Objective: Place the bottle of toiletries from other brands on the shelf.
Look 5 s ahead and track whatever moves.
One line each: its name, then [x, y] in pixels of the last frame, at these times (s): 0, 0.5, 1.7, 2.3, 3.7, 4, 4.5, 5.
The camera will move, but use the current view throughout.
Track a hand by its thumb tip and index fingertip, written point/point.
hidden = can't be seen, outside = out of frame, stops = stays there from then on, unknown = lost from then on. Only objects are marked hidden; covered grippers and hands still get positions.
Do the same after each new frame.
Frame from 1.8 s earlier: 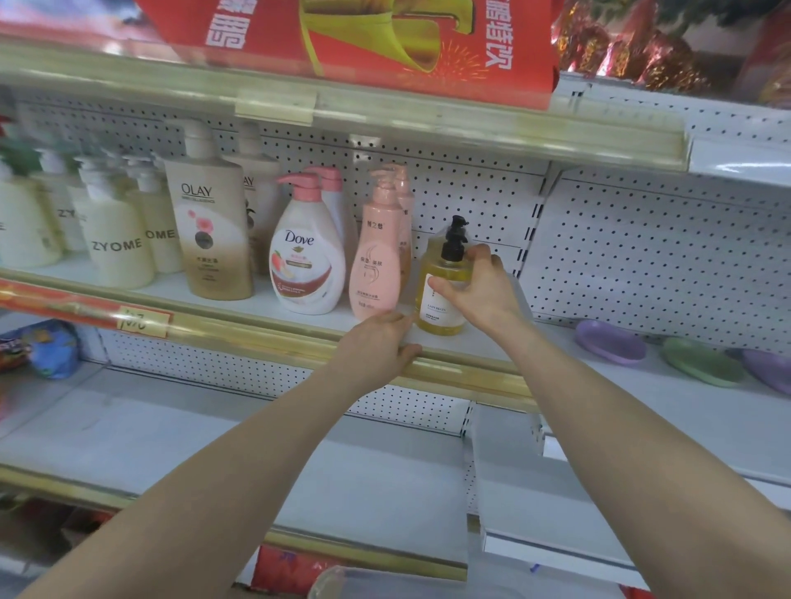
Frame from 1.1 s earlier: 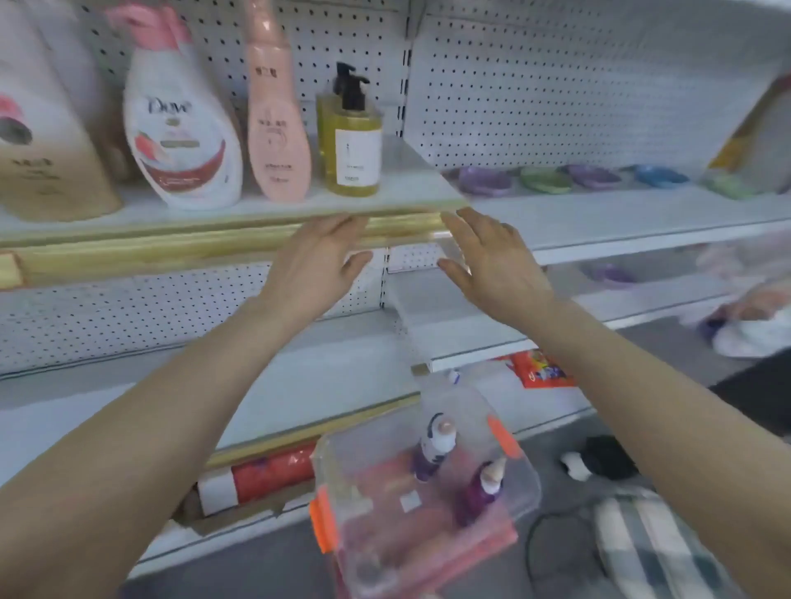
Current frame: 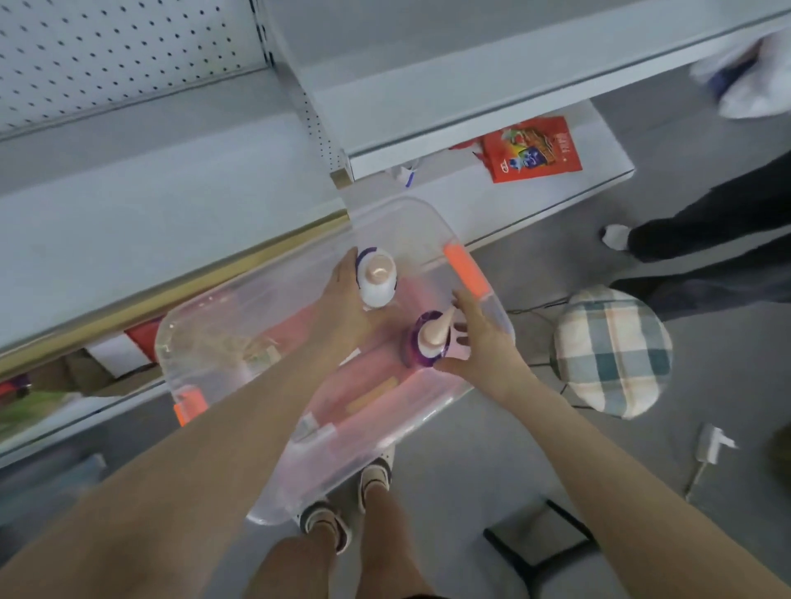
purple Lux pump bottle: [428, 342] [419, 341] [379, 340] hidden hidden hidden hidden hidden
white Lux bottle with purple flowers: [376, 282] [332, 319] [208, 465] hidden hidden hidden hidden hidden
left hand: [399, 312]/[373, 264] [341, 351]/[334, 291] [186, 402]/[196, 330] unknown
right hand: [431, 367]/[450, 293] [414, 368]/[404, 319] [394, 261]/[383, 246] unknown

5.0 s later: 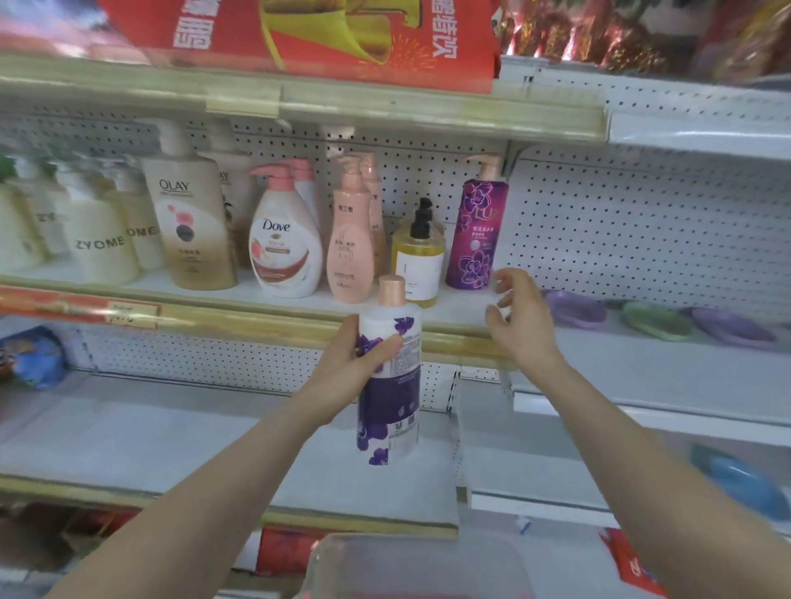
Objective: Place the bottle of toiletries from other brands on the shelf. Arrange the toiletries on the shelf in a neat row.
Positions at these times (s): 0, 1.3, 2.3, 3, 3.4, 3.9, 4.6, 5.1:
white Lux bottle with purple flowers: [388, 379] [510, 257] [501, 247] [503, 248] [494, 251] [435, 259] hidden hidden
left hand: [402, 335]/[387, 317] [434, 296]/[414, 262] [431, 282]/[395, 260] [426, 283]/[394, 262] [402, 287]/[391, 249] [189, 296]/[196, 234] outside outside
right hand: [492, 307]/[494, 277] [509, 255]/[530, 235] [497, 258]/[516, 224] [497, 259]/[512, 227] [503, 281]/[525, 226] [305, 296]/[302, 241] outside outside

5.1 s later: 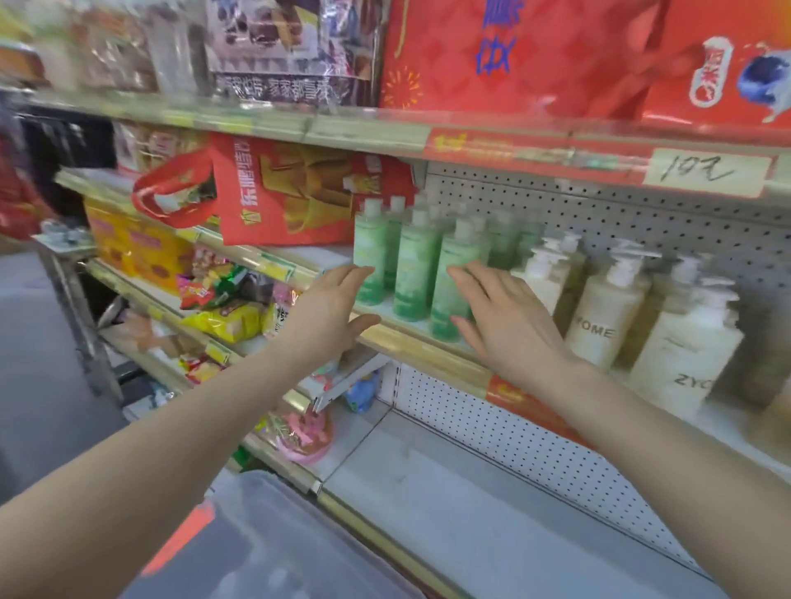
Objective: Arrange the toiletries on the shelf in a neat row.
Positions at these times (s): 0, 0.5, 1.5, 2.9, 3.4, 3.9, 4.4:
green bottle: [371, 253] [371, 253] [368, 251] [354, 249] [366, 252] stops
green bottle: [417, 266] [417, 266] [413, 263] [391, 258] [394, 256] [384, 254] [413, 263]
left hand: [377, 318]/[367, 266] [344, 314]/[336, 269] [362, 281]/[357, 259] [374, 222]/[370, 193] [366, 267]/[359, 248] [363, 263]/[359, 224] [412, 299]/[403, 276]
right hand: [459, 317]/[460, 271] [398, 326]/[414, 285] [395, 286]/[436, 268] [399, 240]/[424, 207] [396, 258]/[432, 221] [427, 264]/[450, 225] [437, 297]/[476, 277]

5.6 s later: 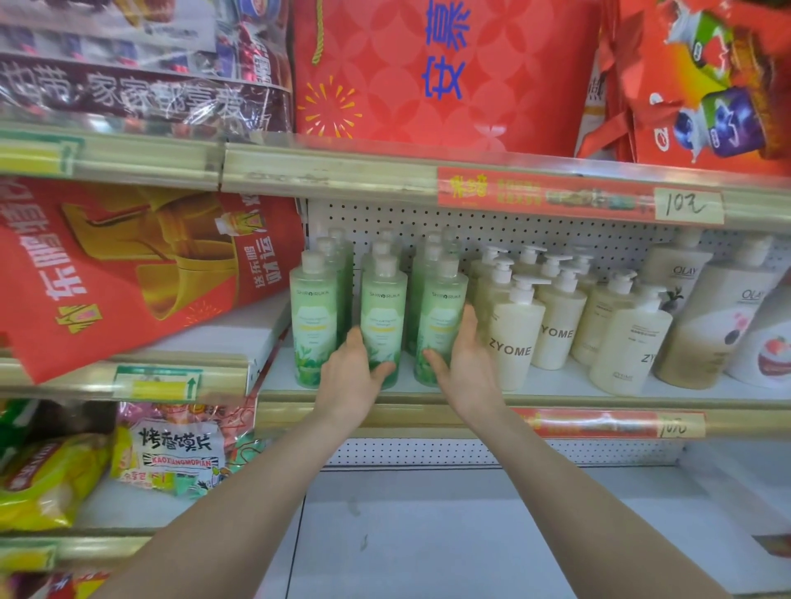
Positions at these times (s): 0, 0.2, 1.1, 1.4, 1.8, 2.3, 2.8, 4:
cream ZYOME pump bottle: [514, 341] [514, 341] [514, 341] [508, 336] [507, 342] [513, 343] [534, 343] [526, 340]
cream ZYOME pump bottle: [559, 325] [559, 325] [561, 325] [552, 320] [561, 341] [569, 343] [581, 340] [581, 340]
left hand: [392, 361]/[368, 337] [391, 362]/[367, 338] [535, 369]/[487, 322] [522, 369]/[482, 341] [523, 371]/[484, 345] [528, 368]/[492, 330] [565, 294]/[520, 257] [551, 325]/[507, 268]
right hand: [426, 350]/[465, 303] [429, 316]/[470, 276] [565, 309]/[600, 258] [552, 314]/[585, 264] [553, 324]/[585, 282] [569, 320]/[590, 275] [578, 270]/[554, 258] [579, 258]/[570, 253]

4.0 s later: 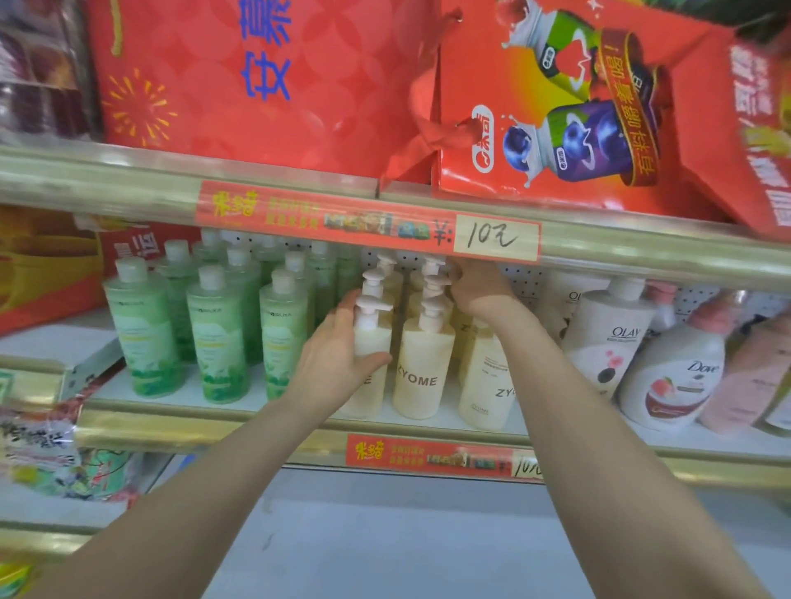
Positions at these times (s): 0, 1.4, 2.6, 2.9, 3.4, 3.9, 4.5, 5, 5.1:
cream ZYOME pump bottle: [423, 368] [429, 366] [453, 355] [443, 371] stops
cream ZYOME pump bottle: [488, 380] [498, 380] [508, 382] [508, 382] [508, 382] [511, 381] [500, 375] stops
white and gold Olay pump bottle: [606, 343] [606, 343] [606, 343] [606, 343] [606, 343] [606, 343] [591, 360] stops
left hand: [392, 351]/[354, 286] [450, 397]/[404, 338] [486, 363]/[466, 322] [493, 371]/[483, 337] [486, 372]/[484, 340] [513, 387]/[503, 346] [511, 407]/[502, 350] stops
right hand: [447, 278]/[446, 270] [490, 401]/[520, 346] [520, 279]/[509, 267] [502, 307]/[484, 286] [502, 304]/[490, 287] [626, 352]/[666, 325] [580, 366]/[605, 345] stops

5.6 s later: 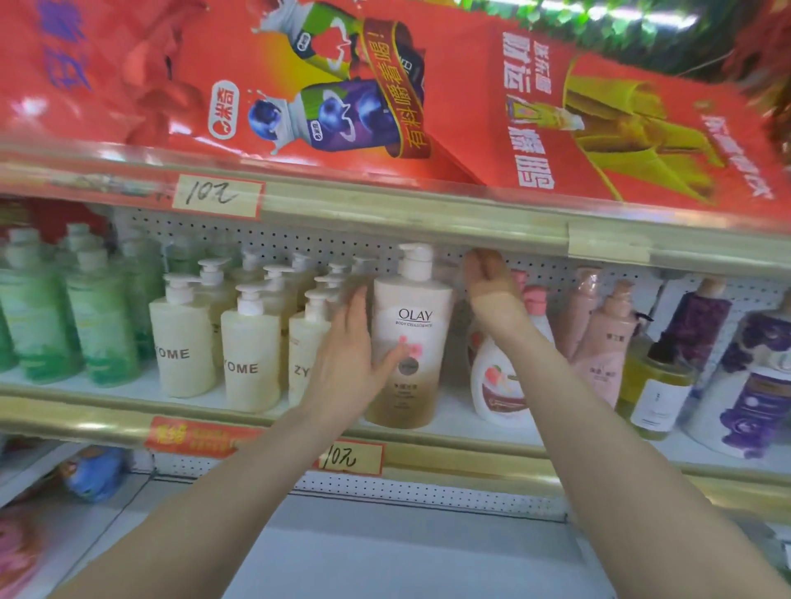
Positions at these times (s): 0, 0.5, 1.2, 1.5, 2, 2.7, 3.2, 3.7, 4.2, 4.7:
white Olay pump bottle: [420, 296] [444, 310] [449, 309] [449, 303] stops
Dove bottle with pink pump: [482, 333] [482, 333] [482, 333] [482, 333] [482, 333] [482, 333] [482, 333] [514, 293] [509, 305] [486, 299]
left hand: [411, 347]/[366, 292] [414, 352]/[385, 323] [414, 352]/[388, 322] [412, 382]/[364, 317] [409, 384]/[361, 317] [497, 416]/[482, 359] [490, 424]/[479, 364] [513, 382]/[475, 323] [520, 378]/[482, 338] [523, 378]/[484, 339]
right hand: [469, 257]/[468, 253] [425, 282]/[436, 261] [449, 283]/[453, 253] [433, 314]/[446, 282] [424, 315]/[437, 277] [523, 320]/[543, 301] [505, 323]/[519, 317] [534, 269]/[532, 259] [507, 283]/[505, 279] [510, 290]/[501, 272]

